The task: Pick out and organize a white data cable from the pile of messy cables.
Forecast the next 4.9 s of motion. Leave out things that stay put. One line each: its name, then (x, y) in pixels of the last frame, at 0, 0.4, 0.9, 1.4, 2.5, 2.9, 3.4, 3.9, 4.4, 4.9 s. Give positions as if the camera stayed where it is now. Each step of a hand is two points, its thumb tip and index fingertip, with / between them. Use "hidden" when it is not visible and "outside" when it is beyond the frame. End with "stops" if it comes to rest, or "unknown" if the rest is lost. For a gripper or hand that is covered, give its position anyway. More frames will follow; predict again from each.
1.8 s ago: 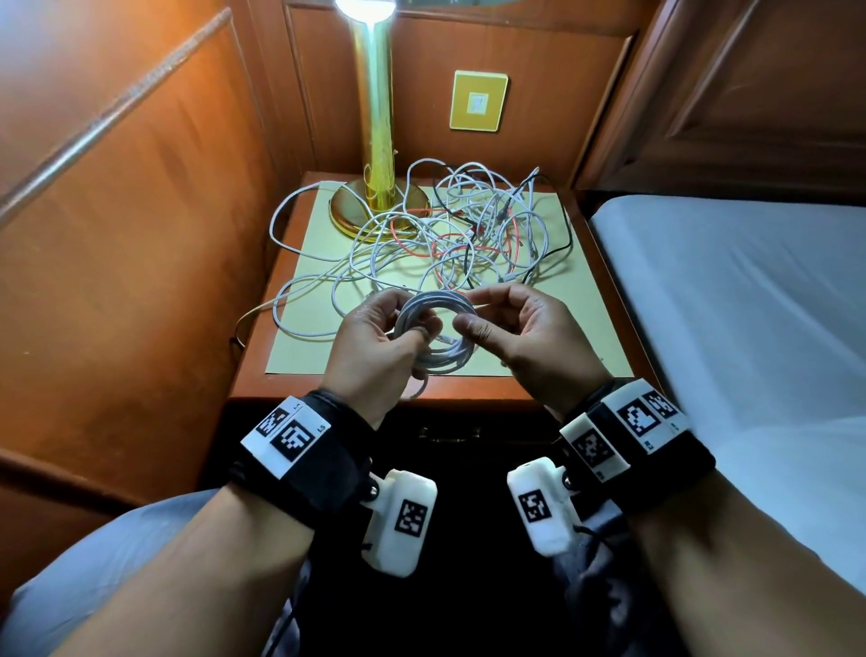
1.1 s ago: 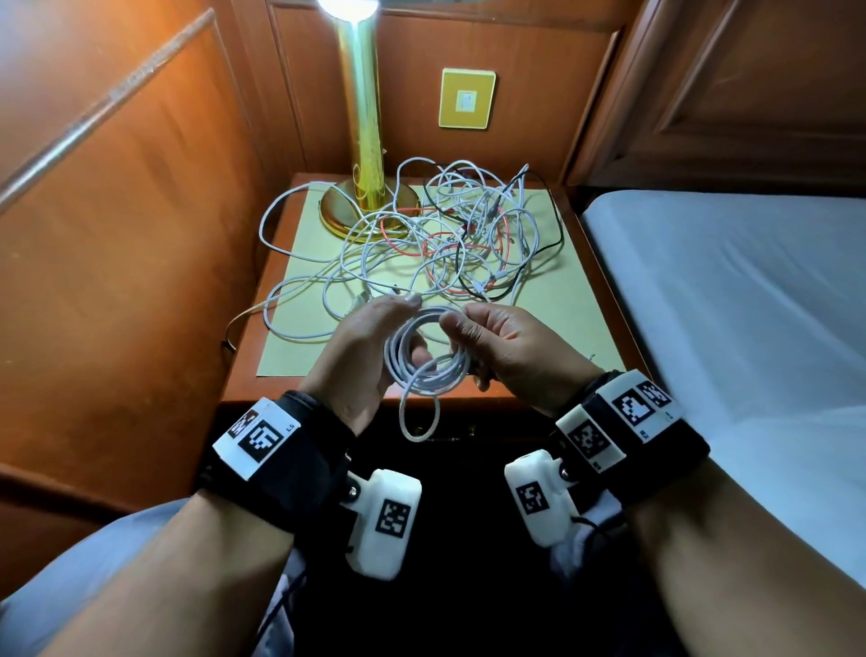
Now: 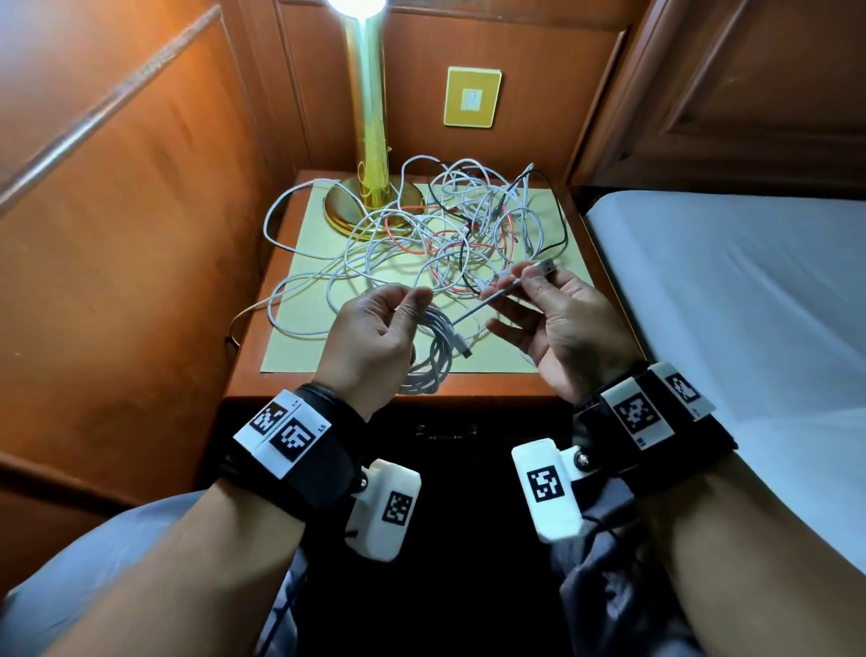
coiled white data cable: (433, 348) (432, 349) (433, 345) (455, 350) (497, 317) (549, 327) (610, 292) (605, 314) stops
left hand: (427, 286)/(428, 315) (416, 288)/(414, 318) (417, 289)/(420, 311) (443, 294)/(436, 318) (470, 259)/(481, 278) (518, 282)/(538, 313) (554, 265)/(578, 292) (593, 296)/(584, 311) (588, 317)/(568, 323) (596, 332)/(577, 322)
right hand: (525, 268)/(512, 269) (469, 305)/(446, 274) (433, 348)/(457, 337) (440, 334)/(464, 332) (511, 282)/(510, 314) (574, 289)/(561, 322) (629, 290)/(617, 313) (609, 310)/(613, 331) (599, 308)/(615, 305) (593, 324)/(618, 286)

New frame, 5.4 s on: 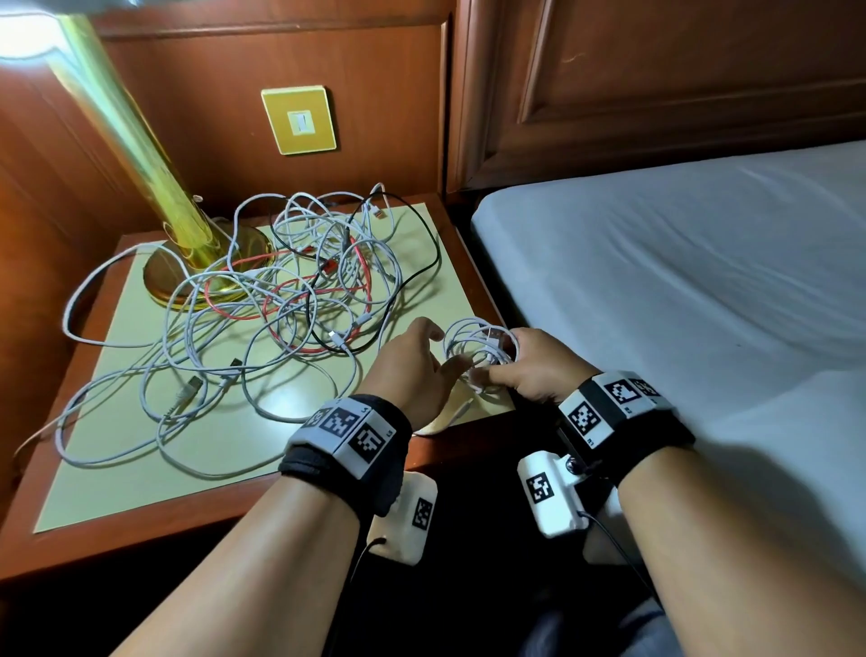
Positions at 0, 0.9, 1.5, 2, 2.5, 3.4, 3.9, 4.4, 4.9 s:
coiled white data cable: (476, 348) (473, 351) (472, 336) (469, 342) (472, 338) (466, 330) (461, 334) (463, 344) (479, 355)
left hand: (470, 349)/(441, 337) (456, 367)/(454, 347) (437, 357)/(448, 347) (447, 375)/(457, 361) (447, 351)/(452, 322) (406, 337)/(413, 291) (422, 361)/(401, 305) (452, 359)/(444, 308) (454, 370)/(448, 385)
right hand: (465, 377)/(477, 361) (483, 393)/(475, 349) (485, 373)/(474, 336) (486, 370)/(483, 366) (495, 349)/(486, 324) (491, 347)/(492, 296) (471, 362)/(466, 323) (450, 388)/(458, 358) (481, 364)/(502, 336)

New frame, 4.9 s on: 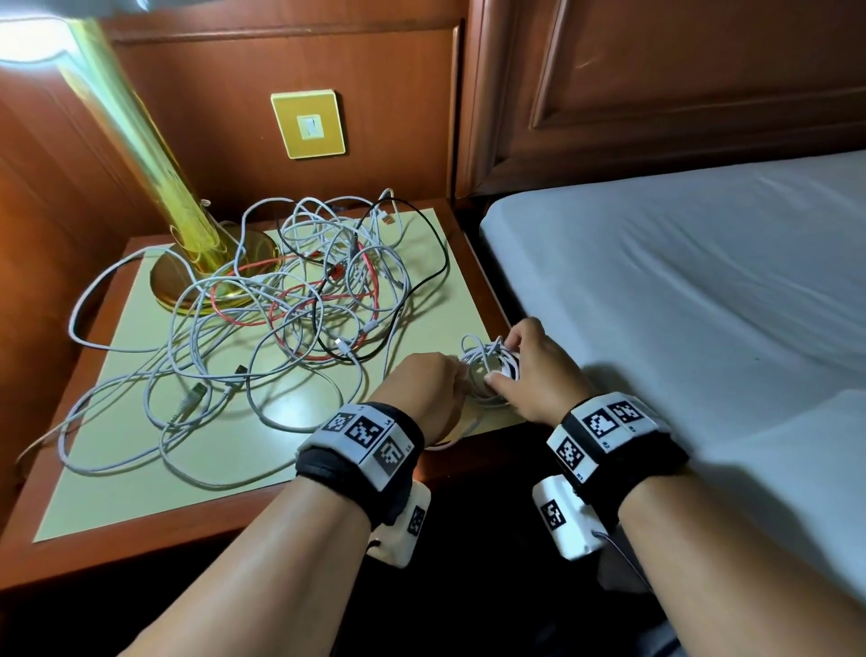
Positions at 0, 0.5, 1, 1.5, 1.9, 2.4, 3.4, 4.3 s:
coiled white data cable: (489, 366) (496, 351) (518, 351) (492, 336) (492, 332) (493, 323) (508, 325) (511, 334)
left hand: (462, 380)/(456, 396) (480, 356)/(476, 348) (418, 306)/(424, 307) (474, 332)/(491, 328) (493, 368)/(463, 315) (475, 319)/(485, 300) (534, 379)/(506, 321) (455, 316)/(456, 319)
right hand: (490, 374)/(512, 346) (503, 336)/(503, 335) (522, 334)/(518, 332) (502, 324)/(502, 318) (509, 325)/(513, 311) (503, 316)/(496, 306) (524, 324)/(525, 305) (536, 328)/(528, 314)

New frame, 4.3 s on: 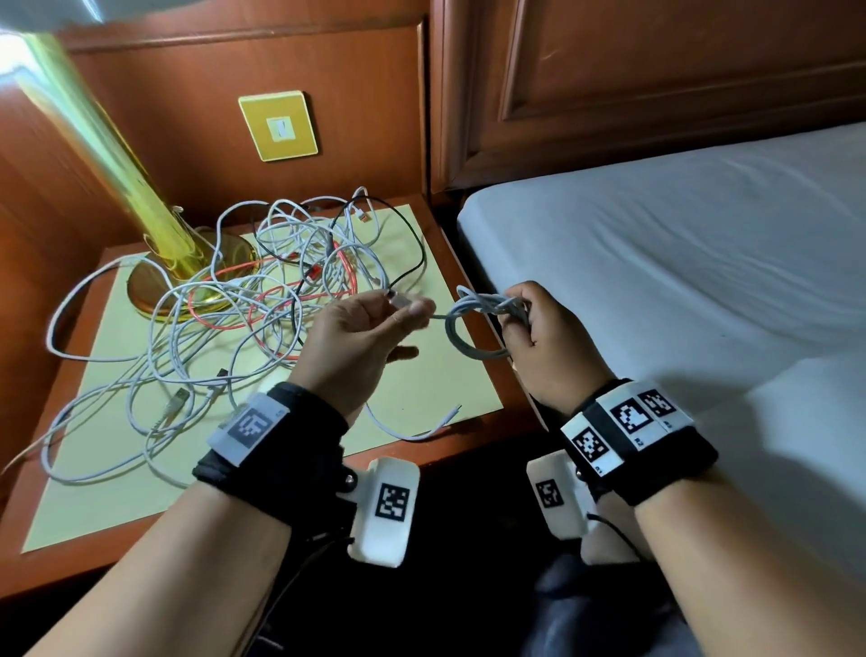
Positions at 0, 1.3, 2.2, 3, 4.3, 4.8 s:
coiled white data cable: (482, 322) (449, 325) (448, 337) (458, 342) (458, 305) (460, 303)
left hand: (424, 307)/(427, 311) (428, 324)/(424, 332) (417, 341)/(407, 333) (440, 360)/(443, 367) (448, 338)/(438, 314) (445, 336)/(442, 286)
right hand: (507, 316)/(499, 303) (474, 316)/(486, 310) (482, 336)/(489, 317) (465, 337)/(467, 351) (472, 305)/(471, 302) (473, 316)/(470, 315)

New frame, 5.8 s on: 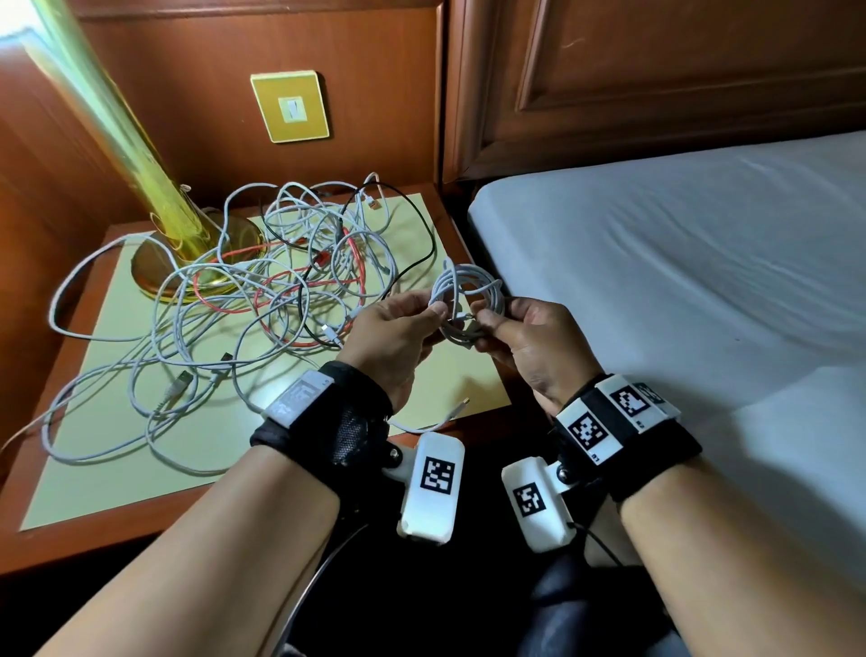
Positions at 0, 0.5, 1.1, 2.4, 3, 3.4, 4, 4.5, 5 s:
coiled white data cable: (467, 302) (474, 303) (478, 307) (492, 318) (475, 340) (473, 339) (475, 331) (474, 343) (479, 328)
left hand: (443, 309)/(456, 307) (466, 309)/(461, 308) (455, 317)/(468, 302) (463, 326)/(455, 357) (458, 339)/(446, 341) (447, 340)/(443, 338) (449, 339)/(440, 308) (460, 358)/(468, 347) (461, 331)/(452, 331)
right hand: (480, 314)/(473, 313) (463, 294)/(465, 313) (477, 302)/(475, 309) (504, 305)/(503, 309) (469, 336)/(489, 323) (484, 318)/(482, 328) (499, 310)/(485, 321) (497, 333)/(488, 323) (488, 334)/(477, 310)

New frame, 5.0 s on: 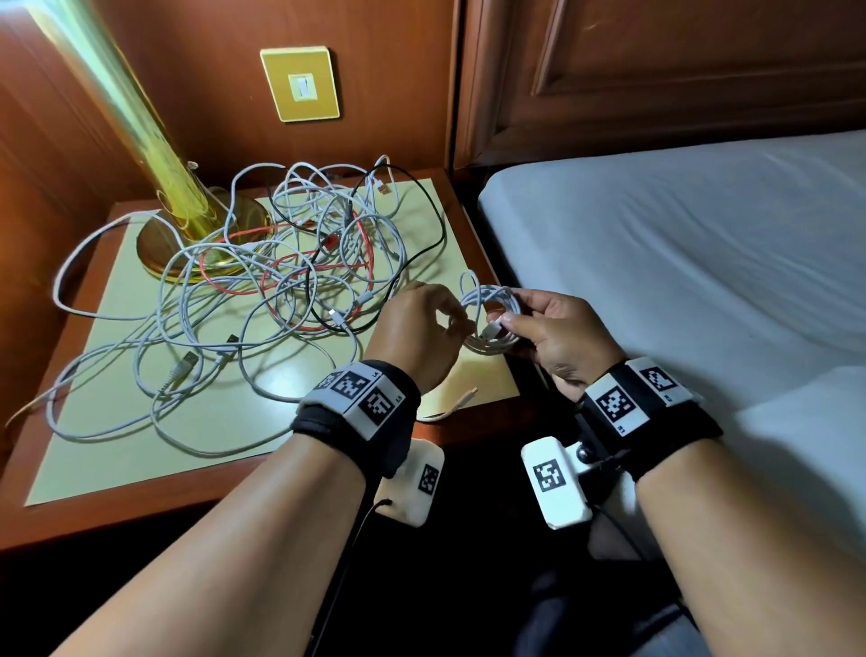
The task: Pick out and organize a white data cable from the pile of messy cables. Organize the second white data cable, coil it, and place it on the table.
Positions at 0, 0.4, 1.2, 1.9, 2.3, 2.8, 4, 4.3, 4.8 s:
coiled white data cable: (490, 317) (484, 306) (478, 297) (480, 330) (481, 335) (470, 337) stops
loose white USB cable: (138, 356) (138, 356) (138, 356) (138, 356) (138, 356) (138, 356) (138, 356) (142, 366) (112, 375)
left hand: (471, 319)/(463, 319) (470, 321)/(469, 318) (457, 302)/(458, 281) (460, 315)/(436, 293) (463, 329)/(460, 318) (436, 334)/(434, 321) (114, 408)/(80, 403) (91, 371)/(92, 399) outside
right hand: (498, 323)/(489, 298) (499, 309)/(494, 281) (489, 310)/(499, 277) (493, 318)/(512, 322) (500, 315)/(507, 331) (516, 317)/(517, 325) (217, 392)/(245, 394) (172, 400)/(207, 388) (203, 323)/(241, 329)

